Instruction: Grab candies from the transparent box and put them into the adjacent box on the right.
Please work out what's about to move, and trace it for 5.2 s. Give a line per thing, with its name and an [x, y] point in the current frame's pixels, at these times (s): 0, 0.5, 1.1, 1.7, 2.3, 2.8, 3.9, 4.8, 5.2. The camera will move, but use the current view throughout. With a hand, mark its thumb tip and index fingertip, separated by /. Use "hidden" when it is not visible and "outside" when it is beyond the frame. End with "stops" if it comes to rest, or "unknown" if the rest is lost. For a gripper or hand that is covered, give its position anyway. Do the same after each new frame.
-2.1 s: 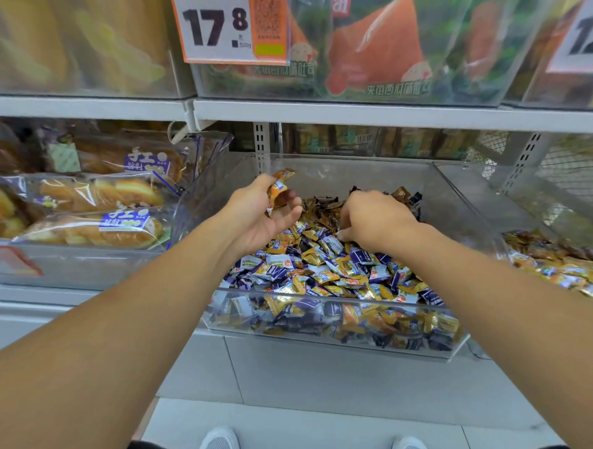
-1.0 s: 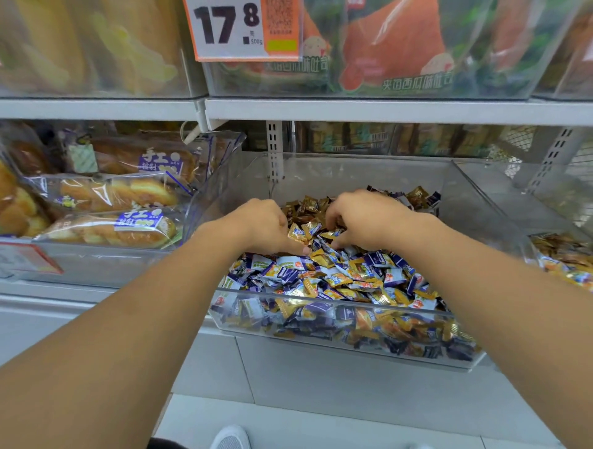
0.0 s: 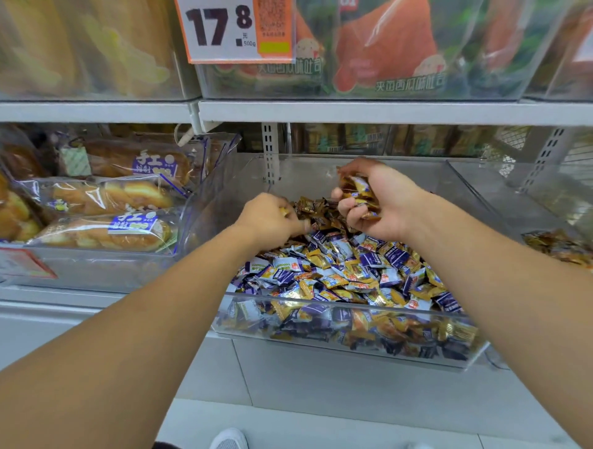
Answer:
handful of gold-wrapped candies: [284, 213] [283, 200] [318, 210] [302, 215] [420, 191] [571, 211] hidden hidden hidden
handful of gold-wrapped candies: [359, 195] hidden hidden hidden [566, 204] outside outside hidden hidden
left hand: [309, 220]/[296, 224] [292, 180]/[299, 179] [323, 215]/[314, 218] [305, 196]/[307, 210] [450, 163]/[450, 180] [589, 189]/outside [591, 202]/outside [290, 252]/[283, 229] [297, 239]/[296, 236]
right hand: [339, 176]/[338, 188] [335, 232]/[349, 227] [341, 226]/[342, 223] [335, 229]/[335, 223] [520, 180]/[540, 193] outside outside [355, 231]/[356, 226] [340, 233]/[342, 226]

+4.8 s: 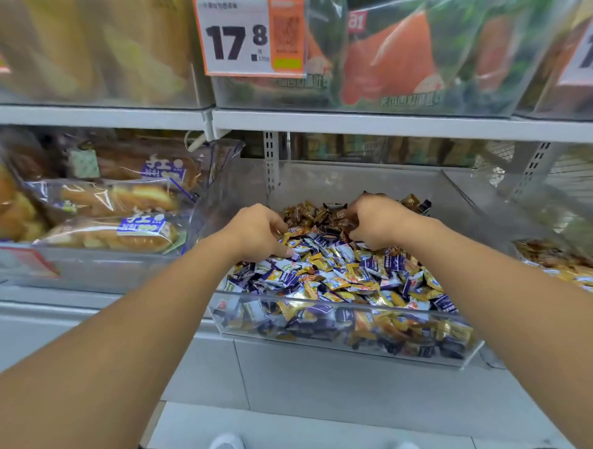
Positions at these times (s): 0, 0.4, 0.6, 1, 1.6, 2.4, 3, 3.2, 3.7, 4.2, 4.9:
handful of gold-wrapped candies: hidden hidden hidden [279, 227] [284, 217] [267, 201] [280, 217] [284, 222] hidden hidden [536, 225]
handful of gold-wrapped candies: hidden hidden hidden hidden hidden [339, 199] [327, 194] [329, 201] [327, 203] [325, 206] outside
left hand: [293, 255]/[285, 233] [299, 243]/[298, 240] [302, 245]/[300, 238] [285, 227]/[290, 223] [292, 188]/[295, 198] [270, 190]/[277, 192] [289, 233]/[271, 229] [288, 205]/[281, 216] [293, 217]/[287, 218] [291, 207]/[289, 211] [583, 217]/[569, 226]
right hand: [355, 236]/[356, 232] [340, 238]/[342, 231] [345, 224]/[331, 203] [329, 227]/[326, 227] [328, 194]/[340, 193] [312, 176]/[318, 189] [307, 187]/[318, 201] [317, 186]/[319, 199] [315, 216]/[321, 210] [315, 200]/[320, 207] [573, 241]/[577, 250]

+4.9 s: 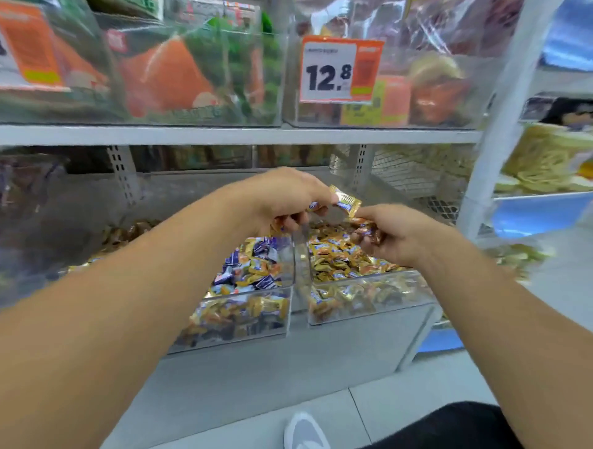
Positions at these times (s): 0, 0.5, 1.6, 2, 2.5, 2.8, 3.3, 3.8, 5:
handful of gold-wrapped candies: [315, 208] [340, 202] hidden hidden hidden hidden hidden hidden hidden
handful of gold-wrapped candies: [365, 229] [391, 224] hidden hidden hidden hidden hidden hidden hidden
left hand: [338, 198]/[335, 206] [358, 195]/[357, 201] [163, 221]/[156, 214] [150, 253]/[138, 238] [110, 235]/[117, 244] [90, 227]/[103, 233] [108, 210]/[150, 235] [125, 220]/[127, 231] [156, 276]/[144, 273]
right hand: [351, 216]/[353, 223] [388, 206]/[382, 212] [238, 211]/[220, 204] [217, 211]/[217, 216] [122, 205]/[131, 212] [94, 213]/[125, 216] [121, 200]/[141, 255] [173, 240]/[174, 235] [168, 287]/[197, 277]

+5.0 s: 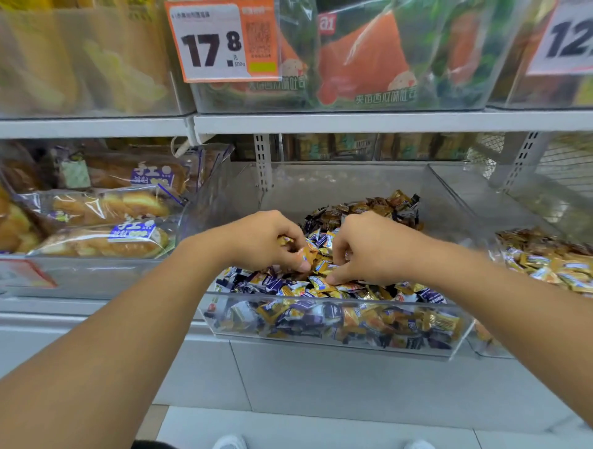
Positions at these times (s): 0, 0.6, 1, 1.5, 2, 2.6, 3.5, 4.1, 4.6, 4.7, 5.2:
handful of gold-wrapped candies: [295, 248] [299, 246] [289, 242] [265, 220] [297, 242] [271, 224] [562, 215] hidden hidden hidden hidden
handful of gold-wrapped candies: hidden [358, 219] [335, 240] [368, 225] [358, 228] [453, 234] outside hidden hidden hidden hidden
handful of gold-wrapped candies: hidden hidden hidden hidden hidden hidden hidden hidden [342, 240] [345, 231] [360, 217]
left hand: [312, 265]/[300, 260] [311, 240]/[312, 246] [309, 265]/[302, 253] [269, 202]/[273, 208] [317, 259]/[310, 248] [282, 205]/[286, 216] [572, 188]/[589, 198] [380, 221]/[370, 224] [303, 272]/[308, 251] [302, 267]/[307, 254] [305, 272]/[309, 261]
right hand: [324, 278]/[351, 272] [331, 228]/[338, 230] [318, 244]/[337, 249] [338, 193]/[351, 214] [339, 217]/[349, 225] [305, 256]/[313, 251] outside [439, 209]/[427, 208] [338, 250]/[340, 247] [345, 237]/[347, 241] [341, 209]/[357, 226]

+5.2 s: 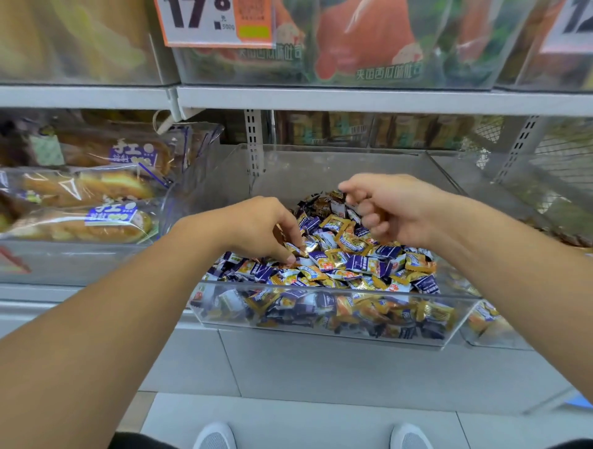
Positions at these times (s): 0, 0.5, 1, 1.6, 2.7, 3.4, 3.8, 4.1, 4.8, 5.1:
handful of gold-wrapped candies: [285, 240] [280, 238] [296, 230] hidden hidden [301, 190] [489, 192] [551, 194] hidden hidden
handful of gold-wrapped candies: [356, 204] [374, 188] [333, 219] [343, 216] [358, 206] [343, 195] outside outside hidden hidden
left hand: [297, 260]/[301, 249] [296, 215]/[306, 224] [293, 214]/[284, 230] [286, 192]/[276, 195] [283, 227]/[268, 231] [322, 165]/[314, 184] [522, 168]/[532, 190] [559, 170]/[583, 186] [489, 144]/[502, 161] [280, 249]/[271, 241]
right hand: [337, 195]/[353, 212] [360, 183]/[363, 186] [329, 218]/[346, 219] [334, 228]/[336, 226] [331, 191]/[334, 213] [337, 199]/[359, 211] [562, 211]/[558, 226] outside/[592, 222] [508, 169]/[492, 188] [328, 236]/[317, 221]

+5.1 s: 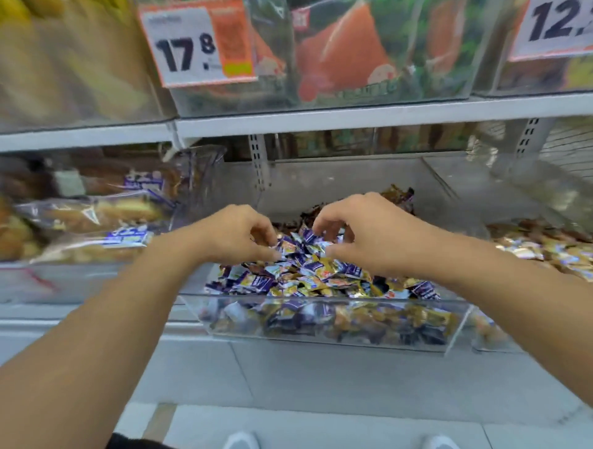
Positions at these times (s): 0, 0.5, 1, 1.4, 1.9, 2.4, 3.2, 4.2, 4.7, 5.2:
handful of gold-wrapped candies: hidden hidden hidden hidden [249, 249] [275, 213] [317, 233] [330, 277] [309, 216] [500, 181]
handful of gold-wrapped candies: hidden [332, 254] [336, 239] [339, 226] [314, 229] [347, 235] hidden hidden [371, 218] [574, 214]
left hand: [279, 261]/[271, 254] [269, 261]/[277, 252] [275, 264]/[272, 260] [260, 265]/[270, 252] [264, 277]/[273, 257] [282, 209]/[283, 220] [344, 238]/[325, 245] [350, 308]/[353, 294] [325, 215]/[322, 224] [531, 173]/[531, 182]
right hand: [321, 247]/[311, 233] [325, 270]/[317, 256] [304, 297]/[307, 281] [310, 203]/[320, 217] [282, 246]/[287, 244] [313, 272]/[339, 263] [339, 222]/[360, 225] [343, 284]/[349, 276] [345, 237]/[360, 232] [557, 184]/[541, 193]

